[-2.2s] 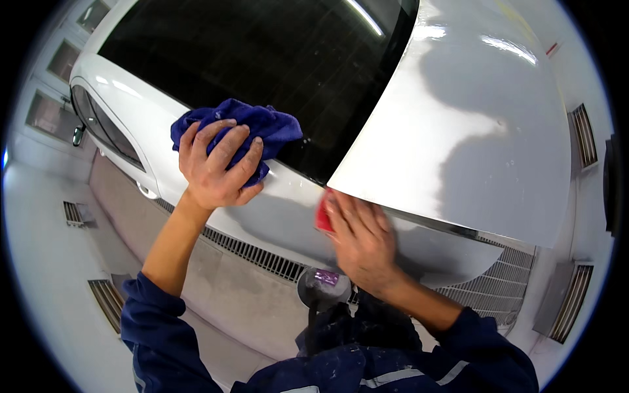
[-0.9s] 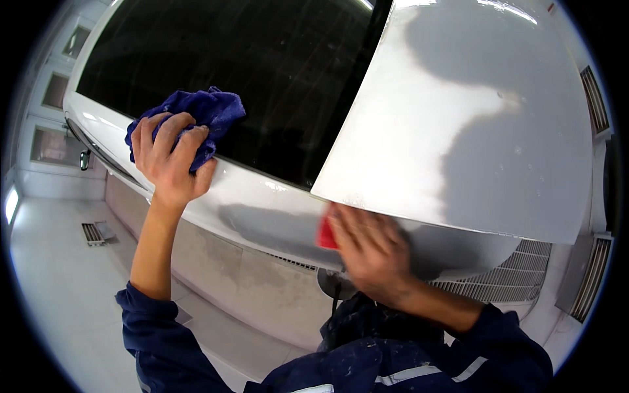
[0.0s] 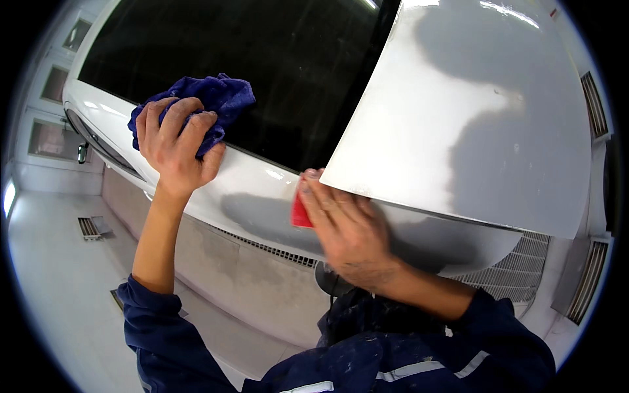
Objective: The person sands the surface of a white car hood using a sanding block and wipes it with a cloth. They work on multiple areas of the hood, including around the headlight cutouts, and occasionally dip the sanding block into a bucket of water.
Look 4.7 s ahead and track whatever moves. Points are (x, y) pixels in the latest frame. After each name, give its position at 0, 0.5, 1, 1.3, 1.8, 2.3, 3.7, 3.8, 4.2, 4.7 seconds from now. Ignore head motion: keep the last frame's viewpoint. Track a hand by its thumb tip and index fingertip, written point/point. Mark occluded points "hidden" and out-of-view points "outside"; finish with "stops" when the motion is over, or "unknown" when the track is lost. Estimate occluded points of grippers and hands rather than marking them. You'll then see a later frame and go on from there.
blue cloth: (194, 112) (191, 111) (193, 115) (194, 114) (195, 108) stops
red sanding pad with dark gray face: (313, 205) (333, 213) (355, 217) (359, 220) (324, 210) (358, 225) (309, 213) (305, 212) (344, 223) (305, 207)
left hand: (215, 141)/(209, 116) (216, 135)/(207, 114) (222, 134)/(211, 114) (223, 137)/(209, 113) (219, 135)/(209, 112) (220, 131)/(210, 107) (211, 131)/(204, 104) stops
right hand: (327, 227)/(320, 192) (336, 232)/(328, 194) (352, 227)/(341, 193) (356, 229)/(345, 197) (335, 229)/(325, 198) (350, 235)/(342, 201) (320, 219)/(314, 186) (321, 223)/(316, 189) (340, 226)/(332, 193) (311, 220)/(304, 181)

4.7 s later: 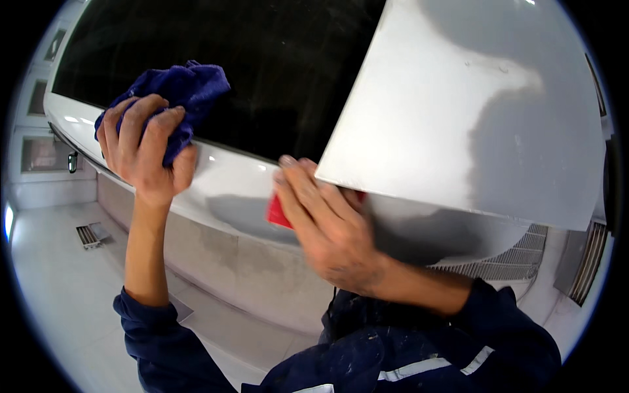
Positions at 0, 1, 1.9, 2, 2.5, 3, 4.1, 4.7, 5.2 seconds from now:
blue cloth: (166, 108) (168, 112) (162, 115) (165, 111) (159, 117) (161, 116) (165, 118) (162, 123) (166, 119)
red sanding pad with dark gray face: (293, 205) (331, 215) (344, 216) (325, 211) (344, 226) (358, 219) (314, 228) (328, 228) (299, 222)
left hand: (182, 136)/(173, 108) (190, 140)/(178, 111) (184, 140)/(171, 113) (186, 137)/(172, 110) (180, 146)/(172, 115) (190, 135)/(180, 115) (190, 144)/(180, 120) stops
right hand: (300, 217)/(289, 178) (326, 228)/(318, 199) (338, 224)/(328, 197) (329, 226)/(319, 196) (348, 246)/(332, 220) (361, 243)/(362, 242) (342, 222)/(318, 196) (343, 227)/(326, 197) (326, 223)/(308, 193)

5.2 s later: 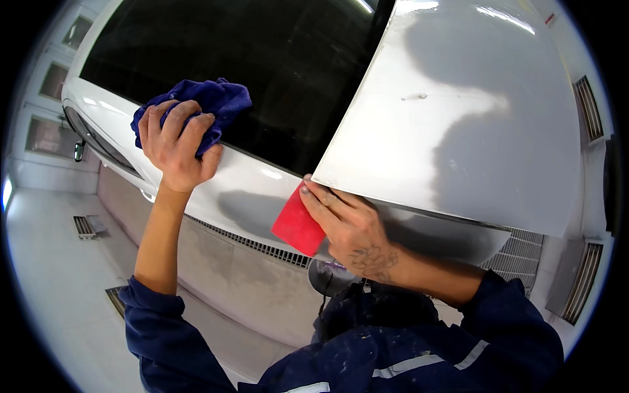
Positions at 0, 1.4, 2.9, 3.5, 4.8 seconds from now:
red sanding pad with dark gray face: (302, 221) (302, 224) (295, 197) (357, 252) (311, 199)
right hand: (326, 224)/(312, 196) (325, 227)/(314, 200) (309, 219)/(303, 188) (366, 264)/(355, 238) (324, 221)/(308, 186)

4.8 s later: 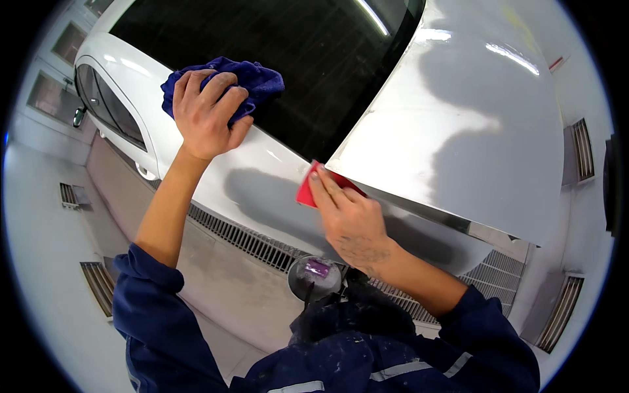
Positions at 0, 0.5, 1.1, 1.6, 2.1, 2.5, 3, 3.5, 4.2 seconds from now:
blue cloth: (223, 90) (224, 85) (352, 216) (320, 301) (306, 309) (299, 302) (298, 281) stops
red sanding pad with dark gray face: (319, 188) (333, 191) (453, 284) (402, 330) (329, 300) (303, 288) hidden hidden hidden
purple sandpaper sheet: (316, 268) (316, 268) (316, 268) (316, 268) (316, 268) (321, 268) (321, 266) (309, 289) (307, 290)
left hand: (243, 111)/(240, 90) (251, 99)/(245, 81) (389, 224)/(383, 198) (336, 289)/(333, 283) (301, 301)/(303, 303) (303, 300)/(307, 300) (315, 281)/(308, 280) (300, 286)/(312, 283) (300, 289)/(310, 282)
right hand: (327, 212)/(318, 175) (343, 210)/(332, 179) (450, 275)/(448, 264) (412, 313)/(408, 316) (331, 297)/(334, 299) (322, 267)/(329, 260) (323, 273)/(327, 266) (313, 285)/(316, 271) (308, 287)/(309, 273)

